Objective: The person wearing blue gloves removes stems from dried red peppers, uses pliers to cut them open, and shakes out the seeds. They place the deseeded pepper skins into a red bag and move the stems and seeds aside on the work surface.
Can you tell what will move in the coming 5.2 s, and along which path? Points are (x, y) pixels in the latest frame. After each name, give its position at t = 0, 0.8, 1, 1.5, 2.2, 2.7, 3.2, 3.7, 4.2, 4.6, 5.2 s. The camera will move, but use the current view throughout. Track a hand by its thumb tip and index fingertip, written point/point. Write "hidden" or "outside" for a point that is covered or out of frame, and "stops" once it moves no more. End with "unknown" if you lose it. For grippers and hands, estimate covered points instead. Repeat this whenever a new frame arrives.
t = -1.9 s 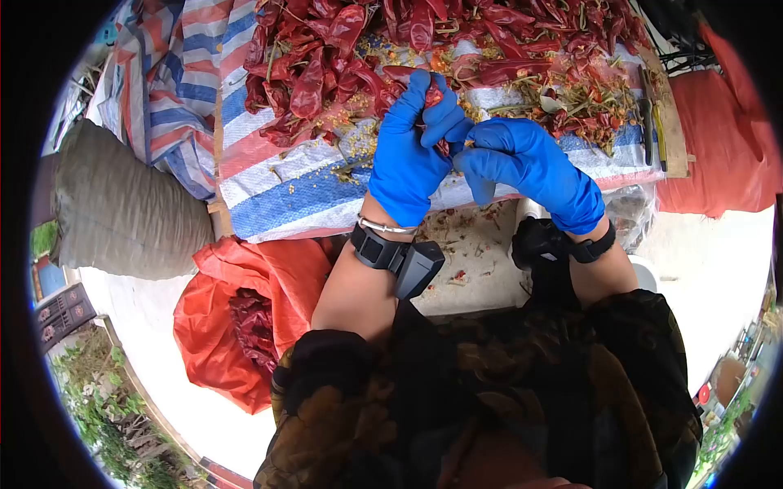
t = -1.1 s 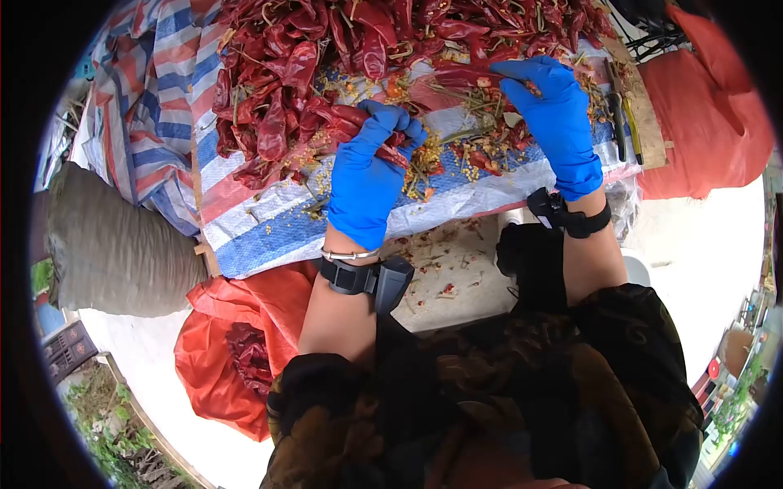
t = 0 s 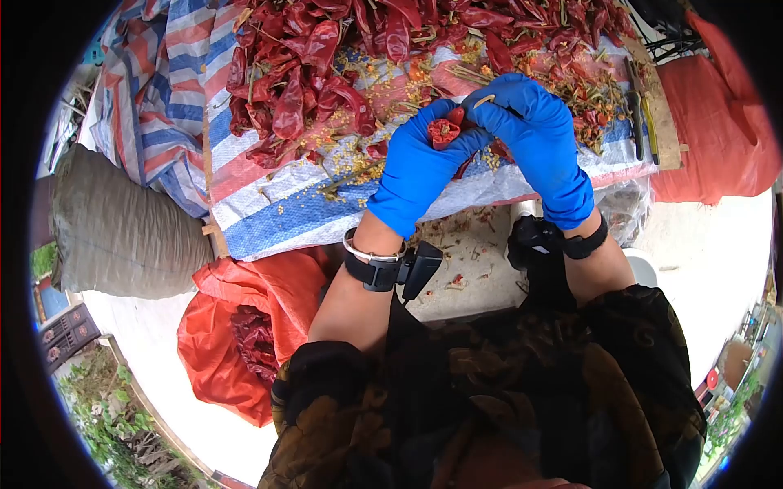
bunch of dried red peppers: (448, 130) (458, 127) (453, 134) (424, 118) (386, 97) (380, 100) (351, 99) (368, 97) (401, 115) (371, 107) (389, 114)
slender dried red pepper: hidden (499, 51) (499, 51) (499, 51) (504, 31) (445, 63) (371, 75) (395, 88) hidden hidden hidden
left hand: (481, 139)/(465, 110) (486, 132)/(474, 117) (489, 133)/(487, 118) (454, 114)/(461, 108) (422, 96)/(426, 99) (418, 88)/(412, 66) (355, 86)/(347, 67) (369, 84)/(370, 65) (402, 96)/(419, 77) (369, 92)/(382, 68) (381, 95)/(380, 78)
right hand: (478, 110)/(472, 103) (496, 99)/(495, 90) (505, 86)/(482, 95) (531, 68)/(525, 62) (516, 67)/(513, 49) (488, 86)/(472, 69) (500, 100)/(505, 88) (530, 60)/(521, 49) (514, 85)/(470, 91) (517, 81)/(497, 61) (509, 84)/(508, 73)

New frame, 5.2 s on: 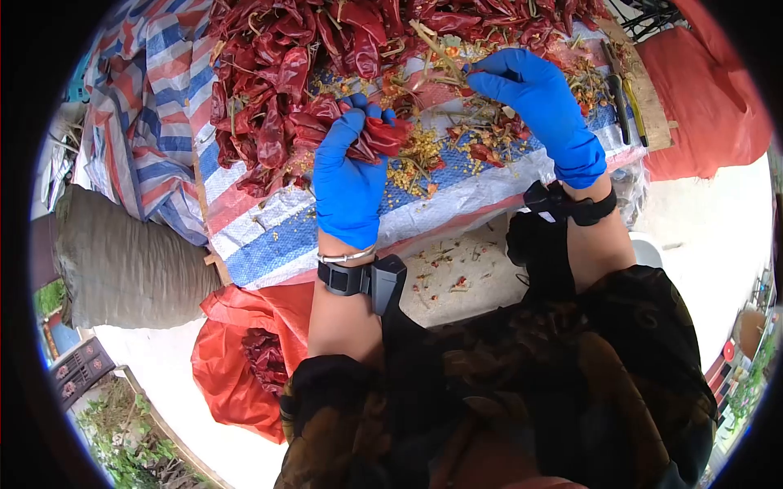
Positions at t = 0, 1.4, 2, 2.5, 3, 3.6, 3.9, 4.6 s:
bunch of dried red peppers: (362, 132) (367, 124) (397, 129) (408, 122) (397, 131) (394, 128) (398, 133) (390, 143)
left hand: (351, 115)/(350, 97) (401, 117)/(380, 80) (428, 126)/(423, 119) (446, 130)/(436, 115) (435, 135)/(426, 124) (424, 131)/(428, 127) (431, 137)/(436, 130) (392, 127)/(404, 116)
right hand: (480, 85)/(478, 73) (455, 86)/(452, 79) (450, 93)/(436, 98) (447, 94)/(456, 96) (447, 97)/(455, 114) (454, 93)/(467, 117) (458, 91)/(460, 103) (538, 54)/(527, 56)

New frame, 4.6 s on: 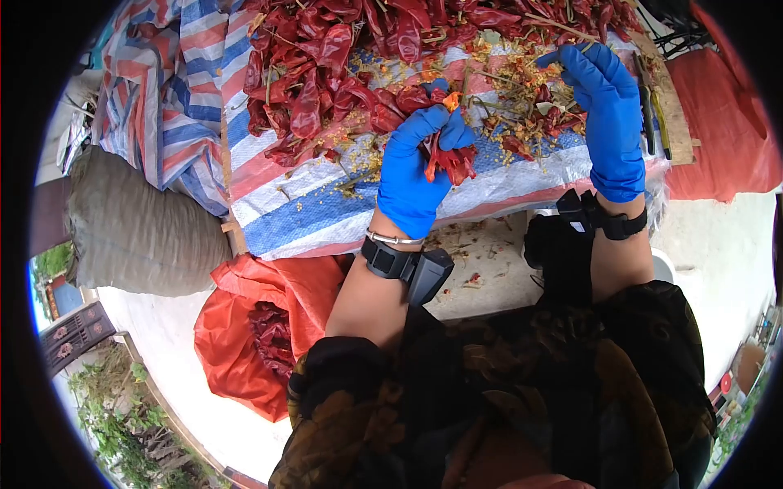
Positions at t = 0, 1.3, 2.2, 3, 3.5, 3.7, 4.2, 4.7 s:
bunch of dried red peppers: (431, 125) (215, 338) hidden hidden hidden hidden hidden hidden
left hand: (435, 109)/(446, 100) (213, 333)/(203, 321) (200, 382)/(198, 366) (439, 155)/(436, 140) (398, 139)/(395, 128) (350, 147)/(349, 136) (360, 129)/(358, 120) (384, 104)/(383, 94)
right hand: (575, 56)/(565, 58) (579, 95)/(583, 63) (614, 125)/(608, 100) (485, 149)/(484, 107) (523, 92)/(537, 53) (422, 164)/(410, 123) (505, 76)/(509, 38) (515, 44)/(522, 4)

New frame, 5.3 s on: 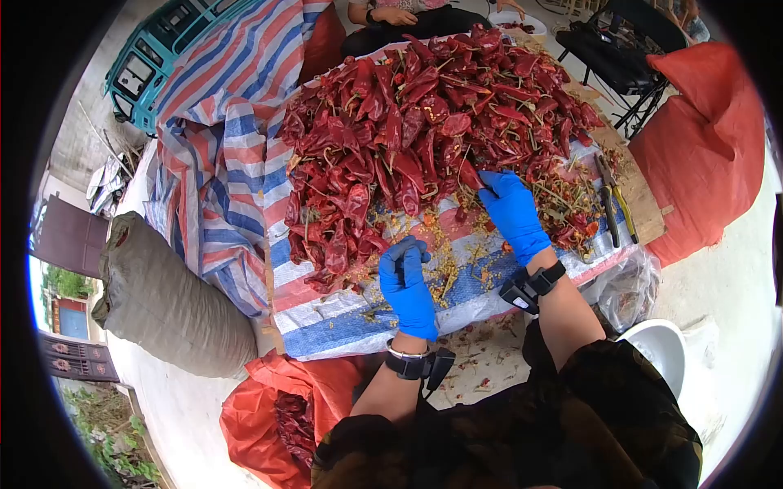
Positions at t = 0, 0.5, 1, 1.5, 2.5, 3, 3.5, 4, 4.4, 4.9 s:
small bunch of dried red peppers: (470, 176) (424, 230) (411, 241) (389, 239) (425, 248) (439, 256) (446, 265) (425, 266) (413, 263) (399, 271)
left hand: (408, 250)/(408, 242) (423, 245)/(417, 228) (414, 243)/(412, 228) (406, 239)/(393, 227) (435, 250)/(426, 232) (461, 262)/(445, 241) (452, 267)/(441, 255) (434, 263)/(427, 253) (436, 257)/(425, 232) (425, 256)/(427, 241)
right hand: (480, 191)/(479, 171) (454, 245)/(447, 234) (452, 243)/(446, 222) (421, 238)/(413, 197) (460, 250)/(468, 240) (460, 246)/(458, 233) (467, 249)/(455, 248) (489, 217)/(475, 217) (477, 256)/(476, 267) (494, 267)/(490, 276)

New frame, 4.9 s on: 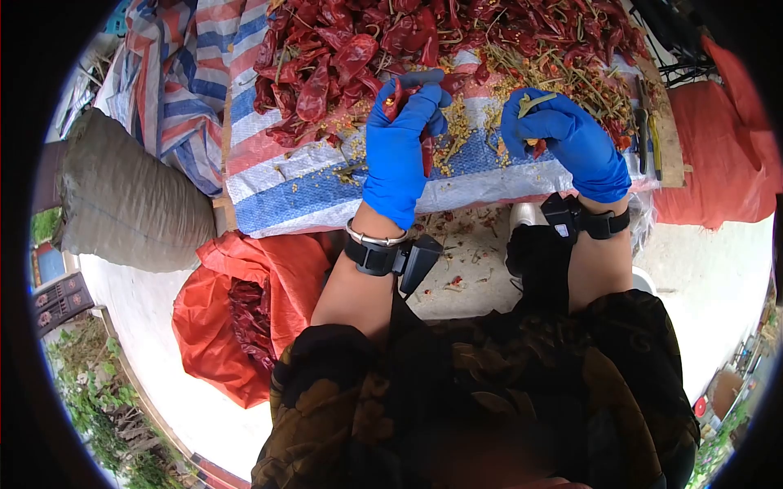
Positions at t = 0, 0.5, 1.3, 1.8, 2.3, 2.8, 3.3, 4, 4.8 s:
small bunch of dried red peppers: (401, 112) (363, 115) (376, 115) (378, 101) (422, 101) (450, 110) (421, 99) (420, 89) (429, 96)
left hand: (443, 96)/(448, 79) (381, 86)/(378, 79) (391, 83)/(388, 76) (393, 75)/(390, 68) (460, 94)/(452, 68) (469, 116)/(457, 102) (462, 102)/(445, 86) (443, 79)/(435, 72) (468, 100)/(447, 90)
right hand: (542, 128)/(532, 140) (614, 96)/(630, 59) (590, 86)/(597, 87) (466, 101)/(458, 75) (464, 102)/(457, 97) (485, 93)/(479, 86) (559, 80)/(565, 58) (563, 55)/(561, 36) (481, 87)/(477, 74)

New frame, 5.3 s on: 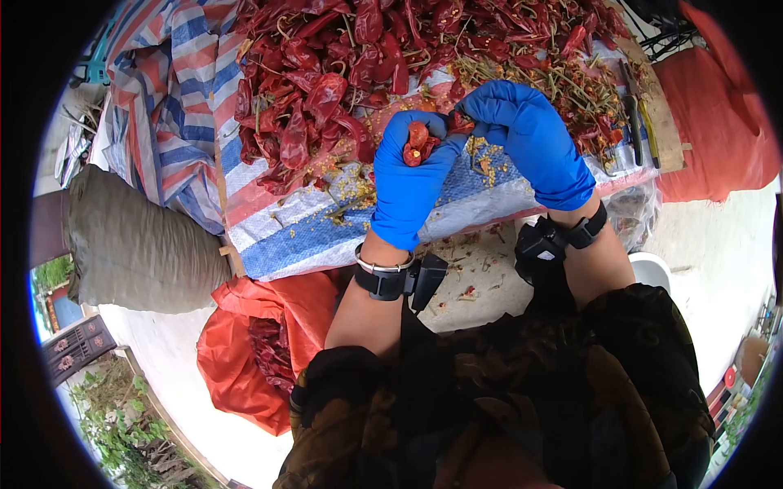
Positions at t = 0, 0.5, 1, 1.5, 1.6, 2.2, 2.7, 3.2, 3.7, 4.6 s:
small bunch of dried red peppers: (422, 142) (426, 134) (428, 144) (405, 141) (403, 141) (395, 121) (389, 130) (429, 139) (436, 152) (394, 149)
left hand: (455, 141)/(435, 127) (459, 133)/(449, 116) (457, 137)/(454, 130) (432, 132)/(423, 120) (431, 129)/(420, 116) (431, 117)/(414, 99) (423, 125)/(404, 109) (465, 150)/(446, 124) (470, 157)/(452, 133) (427, 143)/(421, 127)
right hand: (474, 102)/(465, 101) (463, 110)/(461, 101) (475, 108)/(466, 107) (544, 60)/(562, 32) (549, 56)/(569, 33) (562, 46)/(559, 34) (466, 127)/(452, 119) (465, 122)/(455, 110) (473, 122)/(460, 119) (628, 76)/(632, 64)

